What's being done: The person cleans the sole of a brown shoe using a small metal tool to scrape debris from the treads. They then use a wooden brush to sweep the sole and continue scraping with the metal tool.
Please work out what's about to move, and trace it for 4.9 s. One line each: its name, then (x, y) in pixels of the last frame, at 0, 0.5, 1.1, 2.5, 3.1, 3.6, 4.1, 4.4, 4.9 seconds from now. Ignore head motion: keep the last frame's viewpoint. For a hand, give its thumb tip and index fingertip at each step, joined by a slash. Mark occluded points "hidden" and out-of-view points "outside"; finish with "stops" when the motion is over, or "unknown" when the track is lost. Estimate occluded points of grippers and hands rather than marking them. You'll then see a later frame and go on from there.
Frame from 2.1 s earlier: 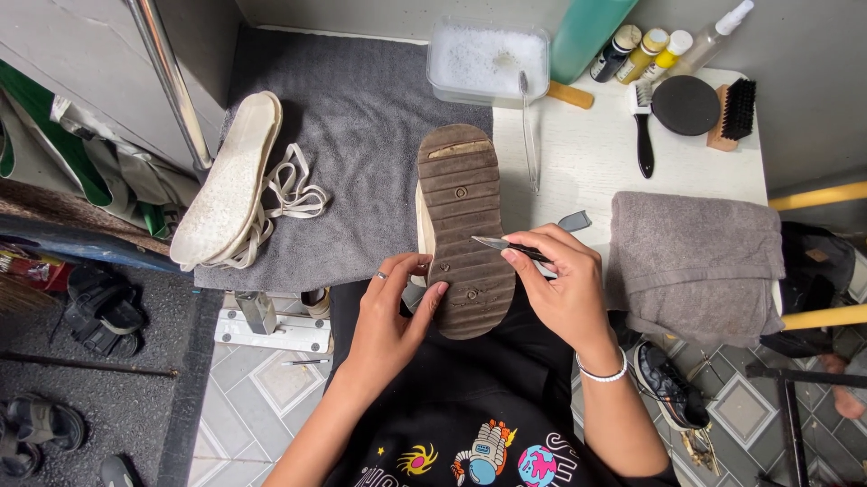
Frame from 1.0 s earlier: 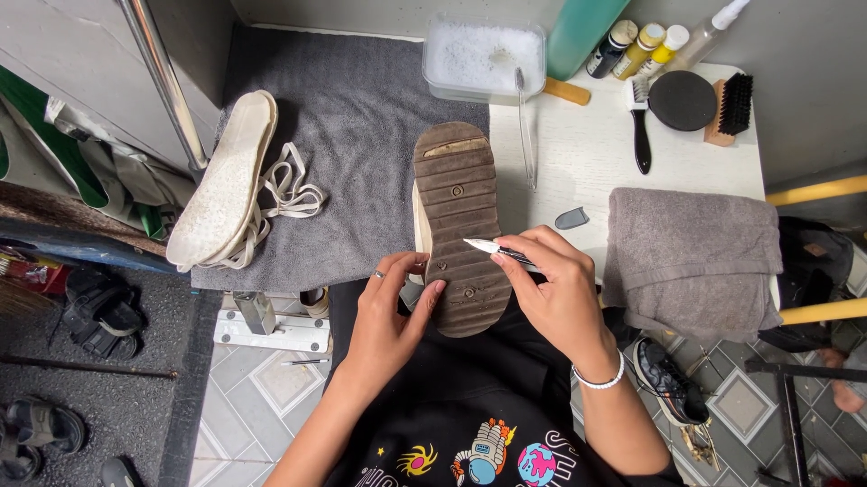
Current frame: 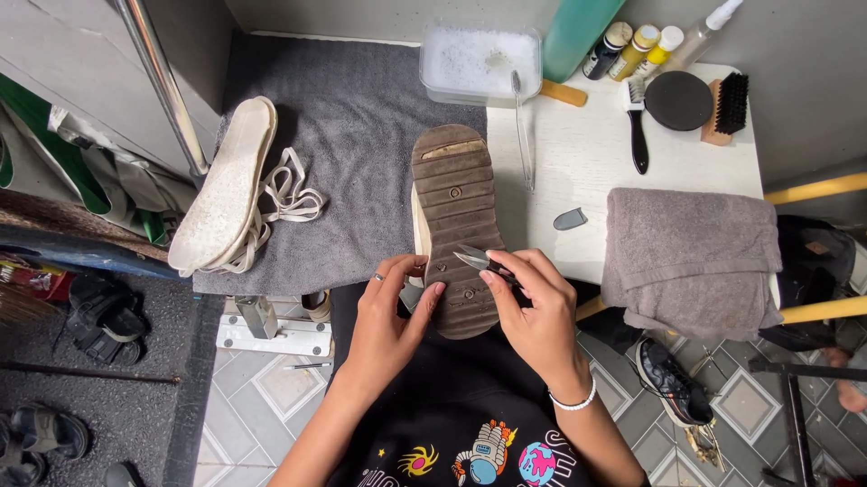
right hand: (487, 270)/(487, 254) (500, 255)/(496, 245) (496, 254)/(493, 243) (494, 261)/(493, 249) (493, 261)/(492, 250) (498, 258)/(499, 247) (477, 266)/(480, 252) (480, 266)/(484, 253) (485, 266)/(488, 253)

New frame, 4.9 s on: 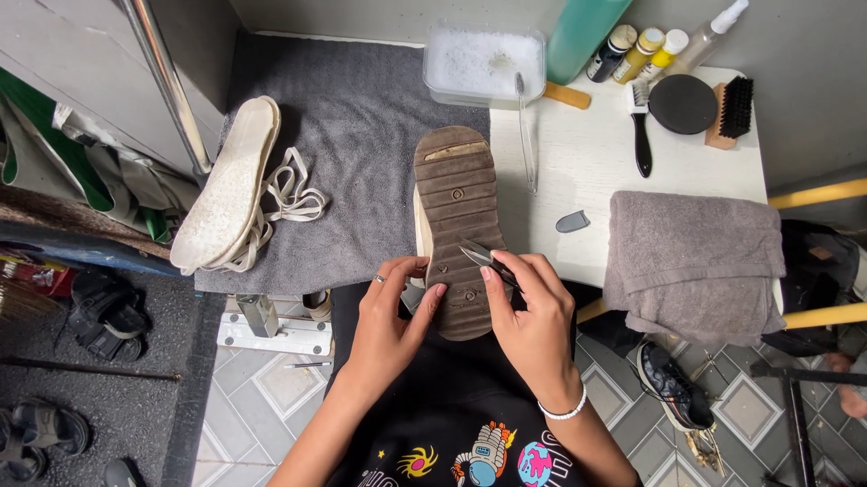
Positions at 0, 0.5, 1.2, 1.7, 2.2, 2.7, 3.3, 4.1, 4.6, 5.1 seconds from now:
small metal snips with black handle: (493, 265) (473, 273) (512, 250) (541, 269) (598, 232) (795, 101) (865, 160) (532, 221) (454, 212) (448, 183)
wooden brush with black bristles: (730, 112) (730, 112) (730, 112) (730, 112) (730, 112) (733, 113) (808, 130) (512, 228) (445, 203) (410, 207)
left hand: (441, 285)/(426, 261) (442, 287)/(426, 263) (439, 286)/(421, 258) (442, 275)/(414, 279) (449, 285)/(427, 310) (425, 315)/(428, 310) (442, 313)/(450, 282) (473, 335)/(461, 293) stops
right hand: (486, 268)/(489, 254) (472, 272)/(474, 255) (510, 251)/(508, 235) (535, 264)/(536, 250) (601, 240)/(595, 231) (708, 132)/(780, 128) (823, 134)/(862, 140) (489, 225)/(522, 220) (437, 211)/(470, 202) (408, 191)/(443, 181)

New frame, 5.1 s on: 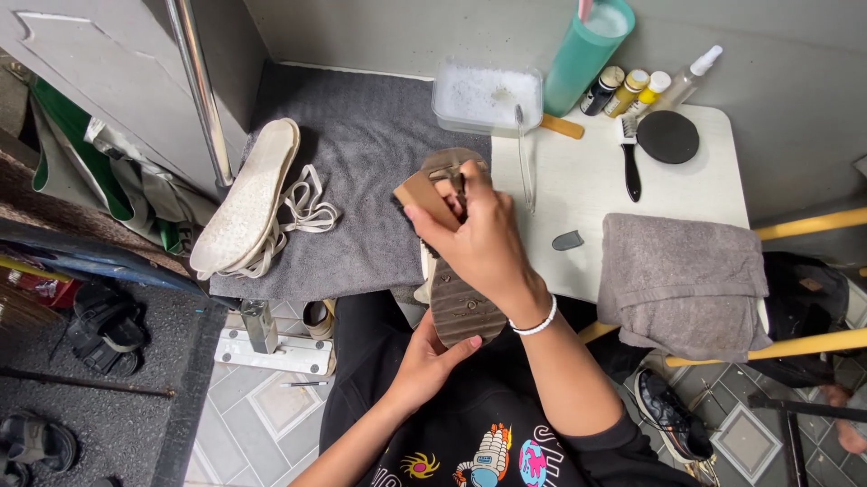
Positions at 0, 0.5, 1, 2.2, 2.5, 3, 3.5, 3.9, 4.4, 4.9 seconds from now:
small metal snips with black handle: (458, 189) (518, 200) (597, 209) (630, 326) (590, 335) (552, 331) (430, 346) (325, 359) (516, 276) (617, 312)
wooden brush with black bristles: (427, 204) (474, 200) (557, 217) (577, 297) (536, 319) (519, 319) (505, 247) (343, 326) (496, 273) (552, 302)
left hand: (477, 338)/(467, 305) (474, 339)/(466, 305) (476, 350)/(461, 315) (399, 307)/(389, 331) (391, 313)/(390, 307) (439, 163)/(414, 170) (435, 165)/(443, 164) (440, 172)/(438, 178) (435, 178)/(423, 184) (349, 262)/(346, 320)
right hand: (422, 197)/(454, 187) (460, 210)/(503, 210) (536, 223)/(578, 214) (568, 302)/(615, 341) (522, 314)/(572, 349) (511, 312)/(549, 332) (489, 255)/(513, 239) (361, 321)/(365, 336) (476, 276)/(500, 269) (560, 288)/(596, 320)

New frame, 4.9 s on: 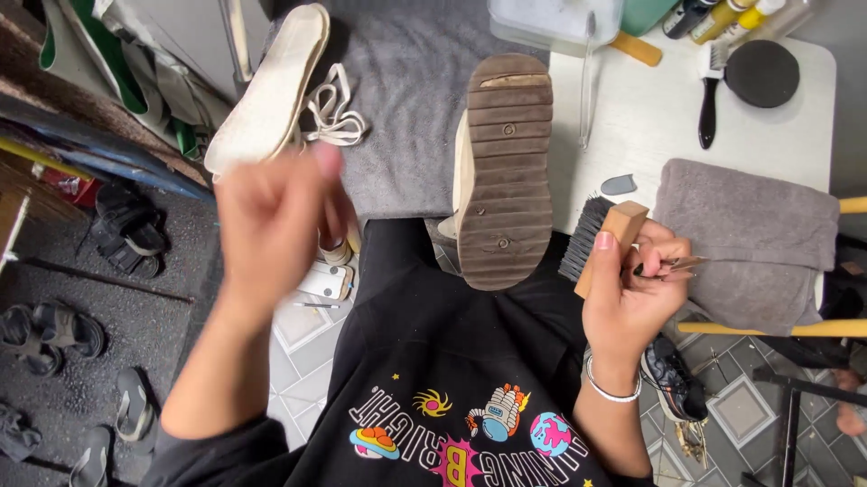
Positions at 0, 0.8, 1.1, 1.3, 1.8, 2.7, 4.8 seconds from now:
small metal snips with black handle: (669, 268) (706, 281) (737, 293) (722, 290) (723, 289) (611, 275) (644, 245)
wooden brush with black bristles: (603, 248) (635, 254) (668, 262) (655, 261) (655, 260) (587, 244) (691, 44)
left hand: (378, 176)/(369, 242) (422, 271)/(401, 262) (479, 305)/(479, 278) (571, 384)/(585, 361) (550, 343)/(562, 322) (458, 270)/(437, 302) (434, 407)/(440, 402)
right hand: (606, 235)/(643, 275) (648, 245)/(681, 283) (678, 254)/(705, 299) (666, 257)/(696, 296) (660, 257)/(694, 295) (563, 241)/(608, 281) (621, 240)/(628, 248)

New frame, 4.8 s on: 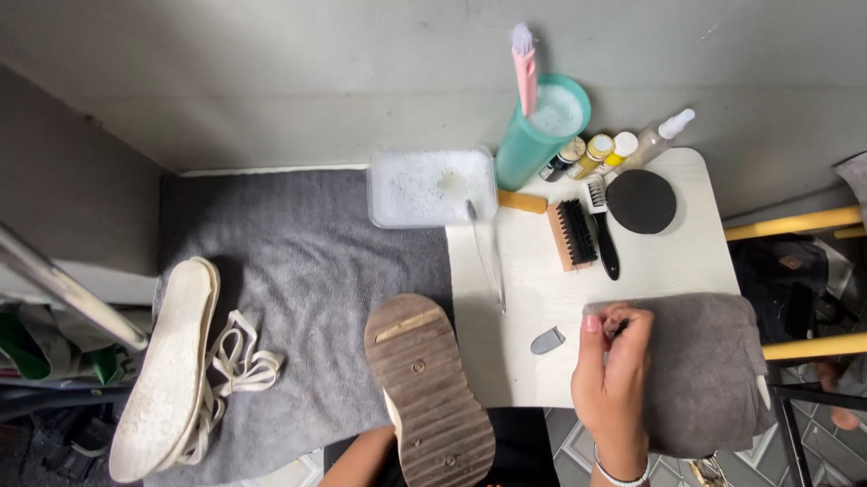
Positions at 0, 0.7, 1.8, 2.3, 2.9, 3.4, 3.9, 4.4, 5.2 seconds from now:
beige shoe with brown sole: (428, 395) (428, 395) (478, 258) stops
small metal snips with black handle: (616, 325) (564, 322) (489, 281) (487, 279) (490, 280) (490, 282) (490, 281) (506, 270) (502, 287)
left hand: outside/(448, 484) (432, 375)/(436, 377) (454, 321)/(444, 300) (455, 319)/(444, 300) (454, 320)/(444, 300) (454, 319)/(444, 299) (454, 319)/(444, 299) (456, 308)/(453, 295) (465, 299)/(459, 291)
right hand: (595, 322)/(602, 328) (553, 332)/(562, 313) (500, 280)/(494, 280) (498, 276)/(489, 279) (500, 280)/(491, 278) (496, 284)/(488, 282) (496, 282)/(489, 283) (513, 274)/(501, 265) (512, 289)/(501, 275)

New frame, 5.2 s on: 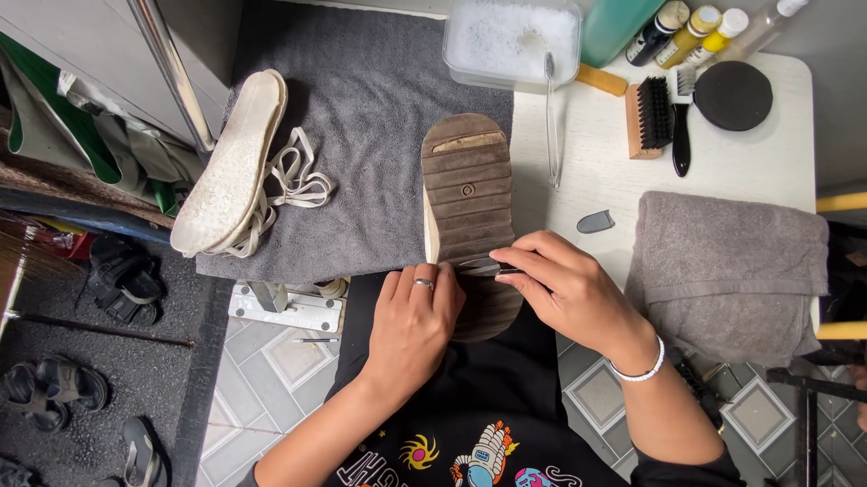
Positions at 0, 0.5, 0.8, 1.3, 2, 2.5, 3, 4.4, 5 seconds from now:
beige shoe with brown sole: (470, 227) (469, 227) (469, 227) (470, 226) (473, 227) (473, 227) (473, 227) (474, 243) (448, 287)
small metal snips with black handle: (490, 266) (485, 268) (486, 274) (489, 278) (505, 279) (520, 289) (528, 301) (553, 348) (617, 227)
left hand: (450, 277)/(443, 268) (441, 278)/(441, 268) (437, 277)/(438, 271) (427, 273)/(429, 269) (327, 331)/(334, 334) (335, 318)/(328, 313) (447, 322)/(461, 308) (431, 101)/(420, 167) (298, 260)/(330, 224)
right hand: (502, 269)/(490, 253) (494, 269)/(482, 257) (494, 279)/(482, 264) (498, 283)/(487, 264) (505, 288)/(505, 267) (521, 296)/(519, 276) (527, 308)/(528, 288) (558, 347)/(541, 342) (625, 219)/(614, 223)

